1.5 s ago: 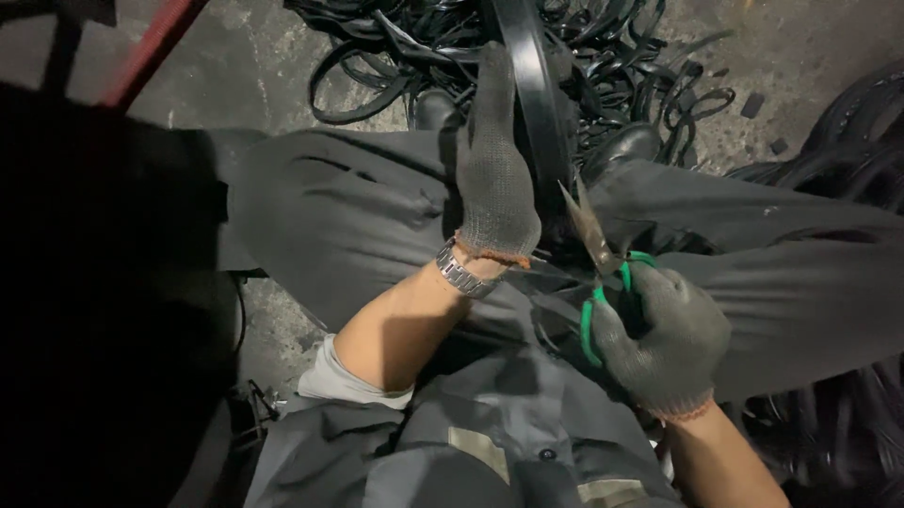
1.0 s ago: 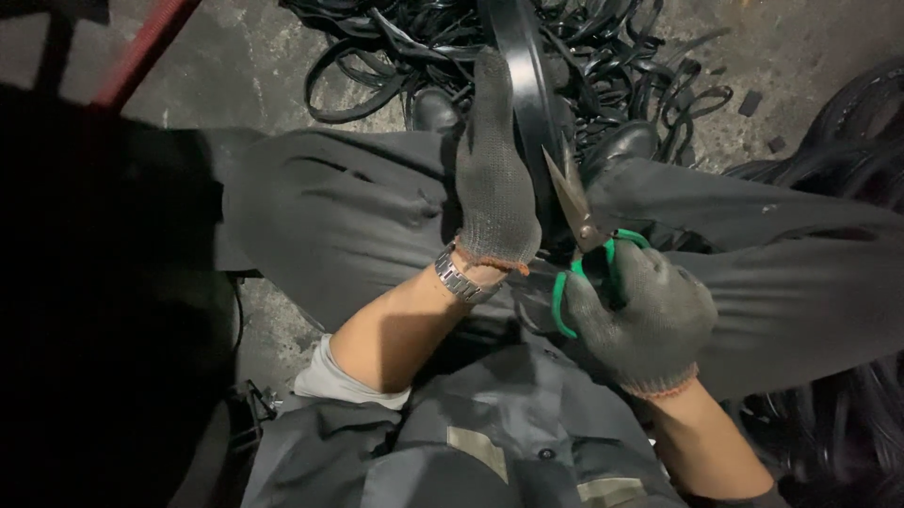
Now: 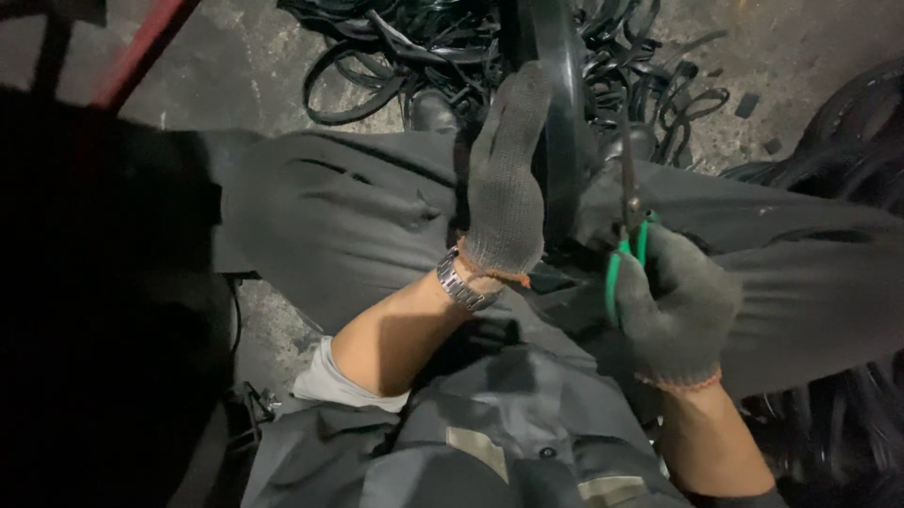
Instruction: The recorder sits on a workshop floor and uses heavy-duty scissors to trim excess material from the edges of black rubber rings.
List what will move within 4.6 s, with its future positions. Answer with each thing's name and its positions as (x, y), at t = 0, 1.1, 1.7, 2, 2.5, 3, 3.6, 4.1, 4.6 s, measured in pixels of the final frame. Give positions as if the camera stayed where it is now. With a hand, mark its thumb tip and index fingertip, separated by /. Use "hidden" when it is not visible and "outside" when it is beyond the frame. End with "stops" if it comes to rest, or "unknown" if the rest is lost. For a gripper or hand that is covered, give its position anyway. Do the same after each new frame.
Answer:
green-handled scissors: (630, 214) (596, 225) (613, 227) (601, 216) (595, 221) (600, 222) (597, 220) (602, 216) (619, 215)
black rubber ring: (559, 113) (549, 110) (553, 112) (548, 104) (539, 106) (546, 109) (557, 109) (557, 109) (545, 104)
left hand: (536, 128)/(544, 88) (512, 87)/(554, 91) (510, 93)/(548, 74) (521, 122)/(515, 69) (495, 85)/(538, 70) (501, 112)/(549, 103) (530, 131)/(531, 80) (527, 135)/(534, 82) (498, 86)/(555, 84)
right hand: (627, 251)/(631, 237) (575, 263)/(615, 247) (600, 265)/(626, 241) (575, 257)/(623, 227) (573, 258)/(615, 244) (588, 257)/(607, 248) (573, 265)/(617, 243) (578, 254)/(613, 248) (606, 258)/(632, 238)

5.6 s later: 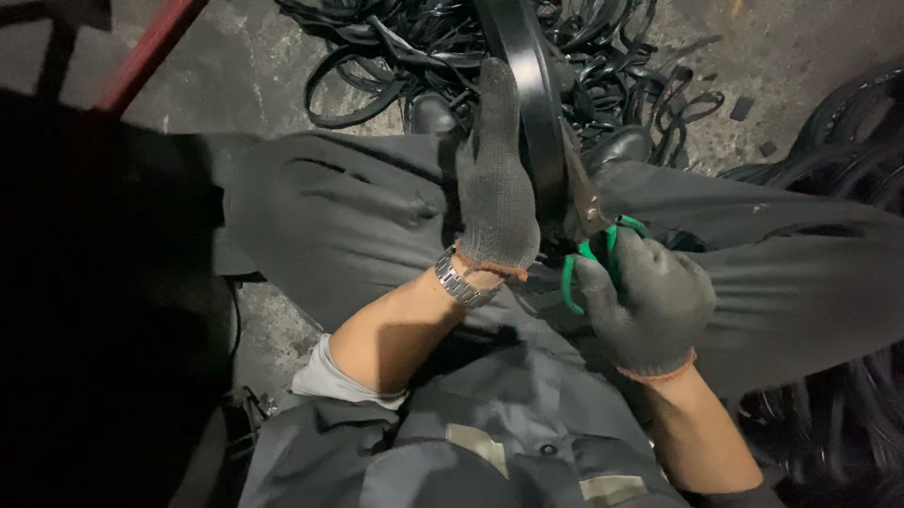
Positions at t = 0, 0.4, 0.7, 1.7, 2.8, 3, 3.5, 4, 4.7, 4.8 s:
green-handled scissors: (592, 217) (663, 205) (694, 184) outside outside outside (824, 130) (793, 111) (581, 240) (583, 241)
black rubber ring: (537, 110) (529, 106) (555, 87) (650, 43) (643, 60) (669, 85) (644, 228) (601, 154) (503, 99) (507, 103)
left hand: (522, 127)/(509, 63) (480, 99)/(543, 124) (467, 103)/(520, 158) (332, 102)/(419, 88) (337, 126)/(418, 96) (368, 175)/(480, 116) (603, 149)/(651, 221) (584, 127)/(602, 197) (457, 98)/(533, 98) (461, 100)/(534, 98)
right hand: (575, 258)/(609, 255) (652, 239)/(656, 212) (682, 211)/(673, 195) (864, 135)/(835, 112) (841, 144)/(823, 113) (879, 130)/(850, 96) (792, 176)/(802, 104) (776, 148)/(798, 121) (558, 285)/(603, 243) (554, 281)/(615, 235)

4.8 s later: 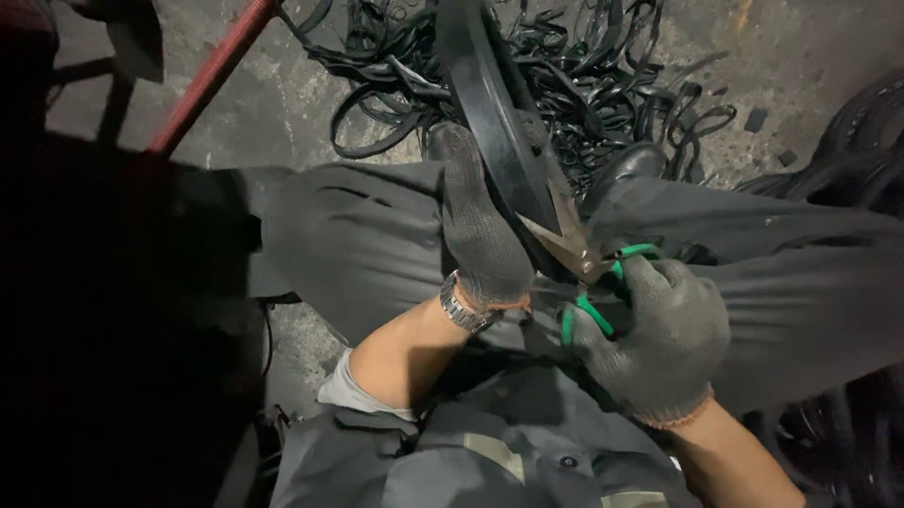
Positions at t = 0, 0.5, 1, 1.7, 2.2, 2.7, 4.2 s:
green-handled scissors: (586, 265) (585, 263) (601, 261) (579, 247) (586, 250) (743, 201) (856, 41)
black rubber ring: (501, 141) (494, 137) (501, 133) (492, 121) (494, 121) (526, 127) (623, 189)
left hand: (457, 143)/(528, 134) (449, 149)/(521, 138) (459, 144)/(523, 132) (471, 153)/(526, 145) (468, 156)/(520, 144) (455, 125)/(533, 138) (388, 83)/(446, 157)
right hand: (559, 306)/(618, 259) (569, 306)/(616, 275) (592, 297)/(630, 275) (562, 294)/(612, 264) (572, 296)/(609, 286) (715, 216)/(736, 191) (837, 84)/(799, 105)

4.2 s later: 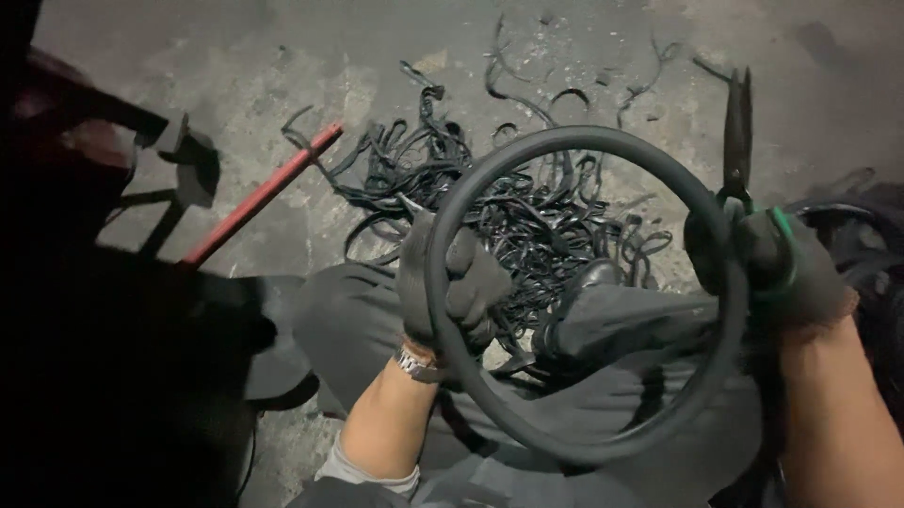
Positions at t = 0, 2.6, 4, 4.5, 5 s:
green-handled scissors: (736, 198) outside (875, 391) stops
black rubber ring: (585, 294) outside hidden hidden hidden
right hand: (731, 224)/(712, 238) outside (844, 392)/(883, 419) (847, 383)/(863, 402) (851, 389)/(866, 410)

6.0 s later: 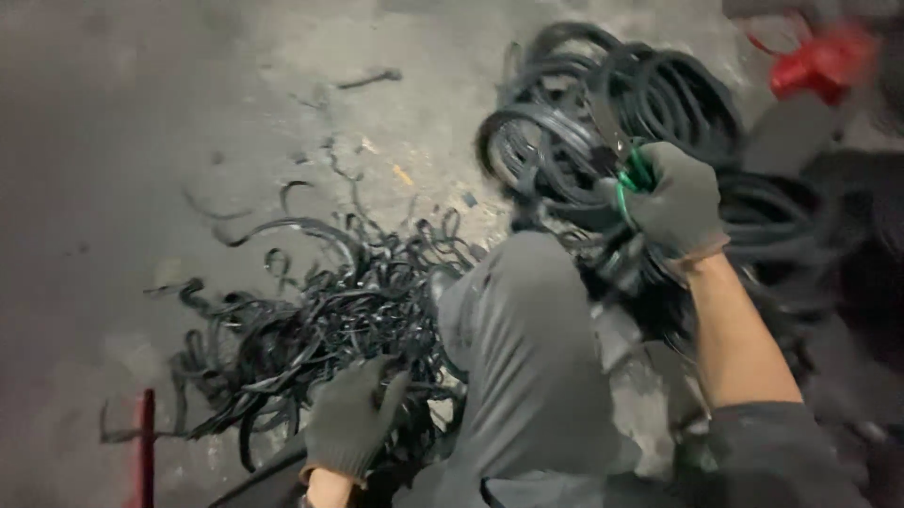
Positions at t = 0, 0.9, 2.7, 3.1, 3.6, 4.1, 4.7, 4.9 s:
green-handled scissors: (626, 158) (338, 246) (438, 211) (377, 277) (362, 391) (347, 418) (353, 406) (356, 398)
black rubber ring with ridged edge: (554, 158) (324, 376) (200, 451) (187, 467) (193, 452) (167, 482) (188, 459) (168, 472)
left hand: (403, 377)/(385, 359) (274, 356)/(334, 341) (124, 477)/(117, 416) (108, 500)/(134, 434) (136, 473)/(145, 409) outside/(115, 437) (140, 486)/(149, 411) (114, 507)/(137, 415)
right hand: (601, 188)/(632, 167) (348, 264)/(297, 232) (417, 134)/(408, 121) (396, 286)/(383, 267) (379, 426)/(368, 379) (368, 453)/(351, 385) (366, 440)/(381, 389) (371, 431)/(392, 385)

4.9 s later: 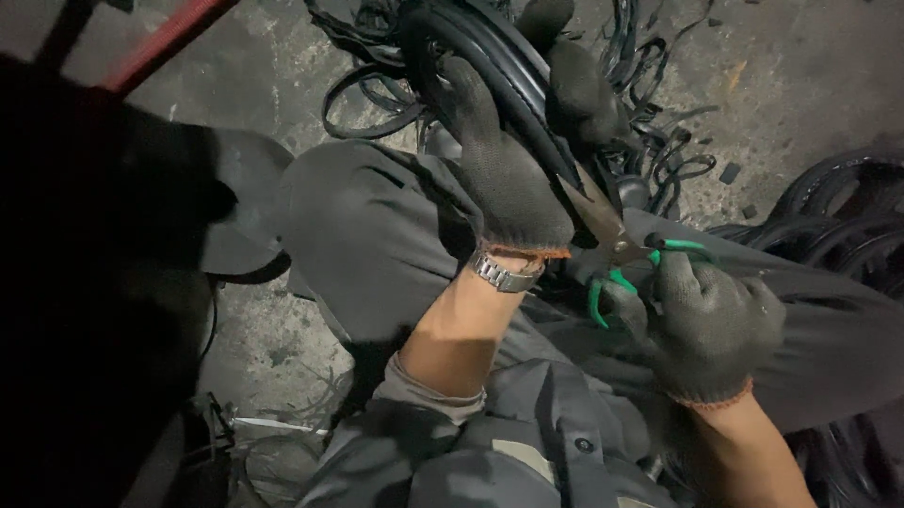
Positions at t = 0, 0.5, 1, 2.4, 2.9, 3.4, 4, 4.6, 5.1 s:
green-handled scissors: (620, 246) (628, 246) (692, 247) (633, 243) (638, 246) (634, 248) (635, 242) (663, 272) (726, 253)
black rubber ring with ridged edge: (508, 113) (510, 118) (521, 122) (519, 115) (521, 118) (528, 119) (533, 120) (535, 123) (554, 129)
left hand: (459, 79)/(551, 28) (470, 94)/(552, 53) (456, 88)/(548, 39) (500, 120)/(550, 93) (514, 125)/(578, 125) (535, 141)/(541, 117) (522, 110)/(568, 79) (510, 107)/(575, 93) (600, 111)/(640, 82)
right hand: (603, 280)/(664, 277) (625, 283)/(664, 257) (690, 287)/(704, 250) (608, 277)/(669, 246) (625, 285)/(680, 287) (605, 278)/(670, 257) (623, 280)/(672, 276) (657, 307)/(647, 302) (752, 281)/(709, 275)

